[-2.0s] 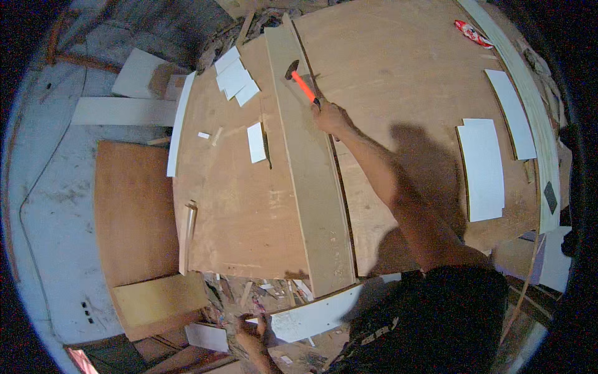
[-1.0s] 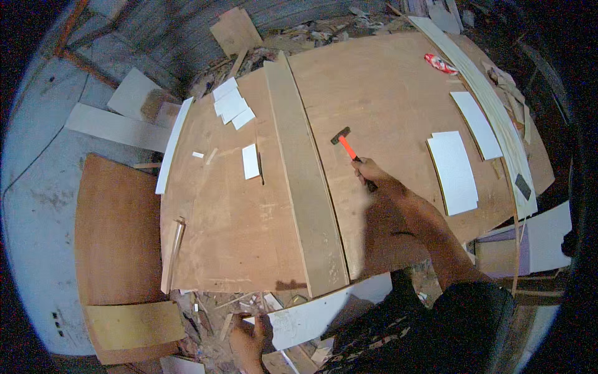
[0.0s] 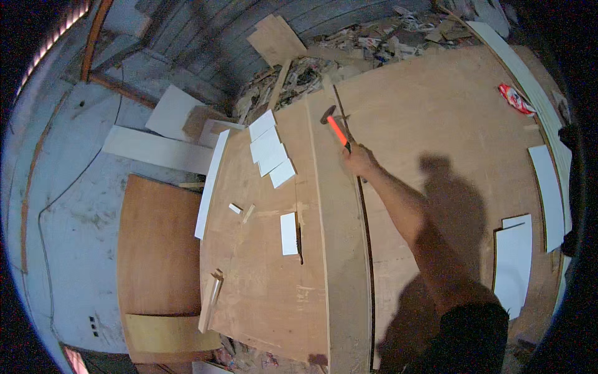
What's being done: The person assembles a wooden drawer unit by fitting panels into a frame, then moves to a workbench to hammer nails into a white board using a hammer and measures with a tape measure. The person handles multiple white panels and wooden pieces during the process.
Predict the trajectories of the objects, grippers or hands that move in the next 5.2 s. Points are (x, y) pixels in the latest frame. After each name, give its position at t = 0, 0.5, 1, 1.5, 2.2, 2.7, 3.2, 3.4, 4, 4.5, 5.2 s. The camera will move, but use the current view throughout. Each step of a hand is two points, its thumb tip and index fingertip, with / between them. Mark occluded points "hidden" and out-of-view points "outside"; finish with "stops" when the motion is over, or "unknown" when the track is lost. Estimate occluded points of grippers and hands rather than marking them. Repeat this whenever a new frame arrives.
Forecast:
orange-handled hammer: (340, 136) (408, 158) (425, 183) stops
blue tape measure: hidden hidden (460, 358) (460, 358) (460, 358) (460, 369) outside outside (458, 319) (452, 320) (453, 319)
T-shaped white board assembly: (344, 234) (342, 297) (328, 369) (396, 314) (375, 306) stops
left hand: outside outside outside (347, 351)/(352, 348) (346, 345)/(347, 340) outside/(348, 370) outside outside (465, 311)/(459, 311) (461, 309)/(454, 307) (458, 310)/(452, 310)
right hand: (348, 146)/(353, 143) (410, 175)/(415, 161) outside (453, 362)/(447, 353) (415, 366)/(417, 372) (451, 363)/(466, 349) outside outside (518, 295)/(518, 290) stops

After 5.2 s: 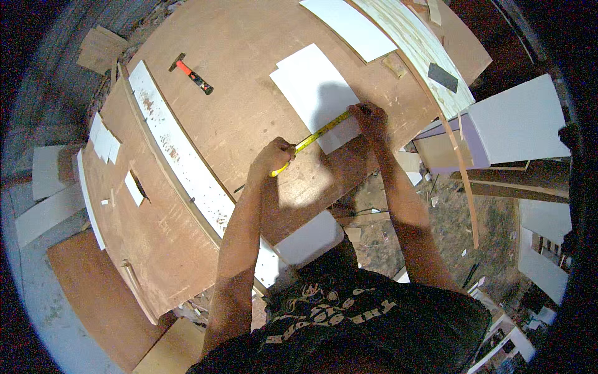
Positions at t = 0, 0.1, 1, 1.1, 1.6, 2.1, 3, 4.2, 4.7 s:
blue tape measure: (282, 159) (283, 159) (289, 148) (284, 149) (165, 244) (145, 216) (141, 211) (141, 210) (132, 216)
T-shaped white board assembly: (194, 176) (194, 176) (194, 176) (194, 176) (194, 176) (210, 164) (204, 169) (209, 175) (207, 175)
left hand: (293, 152)/(291, 156) (294, 153)/(291, 156) (293, 147)/(291, 144) (290, 149)/(290, 144) (172, 235)/(173, 232) (148, 210)/(152, 210) (150, 207)/(148, 204) (148, 206)/(146, 198) (140, 209)/(140, 206)
right hand: (349, 109)/(354, 107) (350, 109)/(354, 108) (353, 102)/(358, 106) (354, 97)/(359, 102) (209, 177)/(215, 172) (229, 177)/(232, 165) (208, 178)/(217, 165) stops

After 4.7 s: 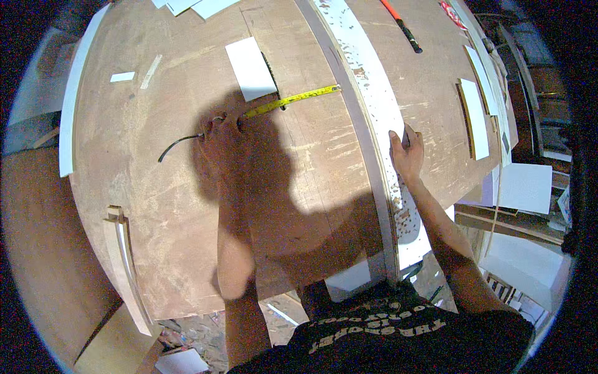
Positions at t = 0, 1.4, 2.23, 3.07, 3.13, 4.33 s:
blue tape measure: (231, 122) (230, 123) (231, 123) (225, 128) (226, 128) (231, 220)
T-shaped white board assembly: (381, 126) (376, 116) (375, 112) (373, 114) (373, 114) (363, 113)
left hand: (250, 118)/(241, 113) (241, 125)/(235, 117) (241, 124)/(235, 114) (240, 130)/(235, 126) (237, 129)/(233, 123) (242, 211)/(221, 190)
right hand: (392, 133)/(401, 124) (390, 135)/(399, 126) (389, 135)/(400, 125) (386, 134)/(398, 130) (385, 135)/(397, 131) (375, 135)/(382, 119)

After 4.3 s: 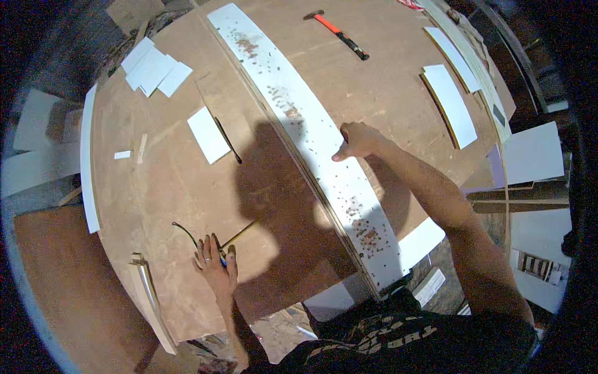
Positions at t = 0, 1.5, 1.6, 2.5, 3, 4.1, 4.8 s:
orange-handled hammer: (337, 34) (426, 185) (428, 198) (391, 198) (399, 156) (291, 54) (413, 221)
T-shaped white board assembly: (315, 145) (331, 166) stops
left hand: (229, 249)/(211, 234) (336, 205)/(303, 198) (338, 204)/(304, 197) (340, 199)/(305, 190) (336, 195)/(303, 188) (338, 203)/(305, 197) (341, 199)/(305, 190)
right hand: (337, 160)/(346, 140) (421, 201)/(416, 202) (423, 211)/(418, 210) (404, 213)/(408, 205) (407, 183)/(405, 176) (308, 73)/(316, 72) (418, 241)/(419, 232)

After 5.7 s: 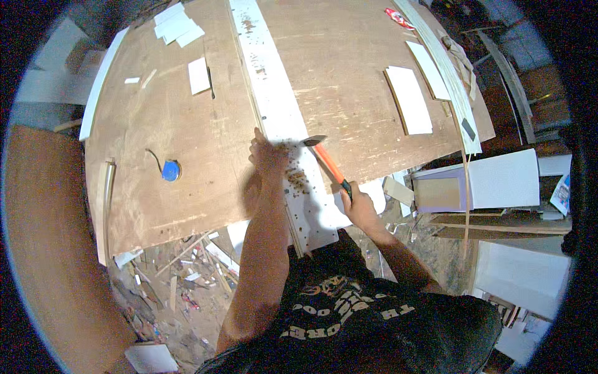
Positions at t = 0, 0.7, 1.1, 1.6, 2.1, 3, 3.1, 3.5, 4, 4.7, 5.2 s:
orange-handled hammer: (331, 167) (346, 148) (377, 115) stops
blue tape measure: (171, 170) (171, 170) (171, 170) (161, 175) (182, 180) (222, 188) (208, 189) (181, 192) stops
left hand: (288, 145)/(255, 130) (279, 144)/(253, 128) (239, 165)/(229, 158) (172, 174)/(150, 167) (184, 178)/(173, 177) (226, 189)/(202, 180) (214, 191)/(191, 184) (187, 192)/(167, 187) (228, 222)/(211, 216) (235, 220)/(225, 226) (235, 217)/(229, 219)
right hand: (340, 192)/(348, 185) (351, 172)/(350, 178) (392, 119)/(398, 115) (400, 113)/(422, 112) (404, 112)/(419, 116) (403, 115)/(421, 116) (404, 121)/(421, 118) (398, 183)/(408, 179) (369, 196)/(370, 202) (374, 194)/(371, 196) (380, 196)/(380, 195)

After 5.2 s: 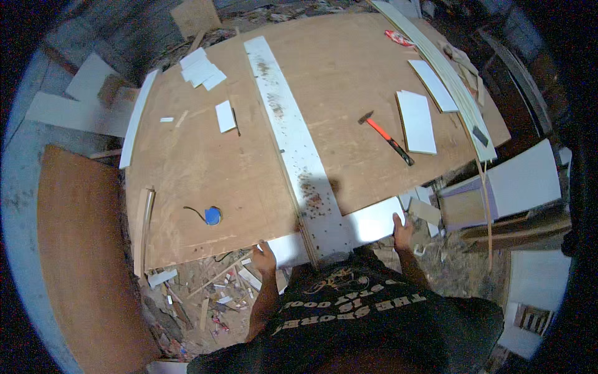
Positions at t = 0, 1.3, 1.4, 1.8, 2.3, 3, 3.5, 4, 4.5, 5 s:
orange-handled hammer: (386, 137) (375, 141) (373, 146) (330, 209) (313, 205) (311, 184) (302, 176) (294, 136) (261, 75) (256, 88)
T-shaped white board assembly: (298, 152) (282, 145) (283, 147) (281, 153) (274, 151) (272, 146) (270, 142) (268, 134) (267, 126) (265, 127)
left hand: (263, 241)/(258, 243) (277, 275)/(272, 246) (278, 274)/(274, 248) (261, 274)/(261, 254) (253, 275)/(255, 257) (251, 273)/(252, 258) (251, 274)/(254, 258) (249, 273)/(236, 253) (250, 274)/(242, 279) (247, 281)/(241, 288)
right hand: (396, 214)/(397, 213) (381, 157)/(386, 154) (373, 164)/(376, 164) (330, 235)/(331, 231) (315, 234)/(319, 221) (314, 210)/(317, 209) (304, 203)/(310, 200) (297, 153)/(301, 156) (262, 94)/(268, 97) (264, 98)/(267, 98)

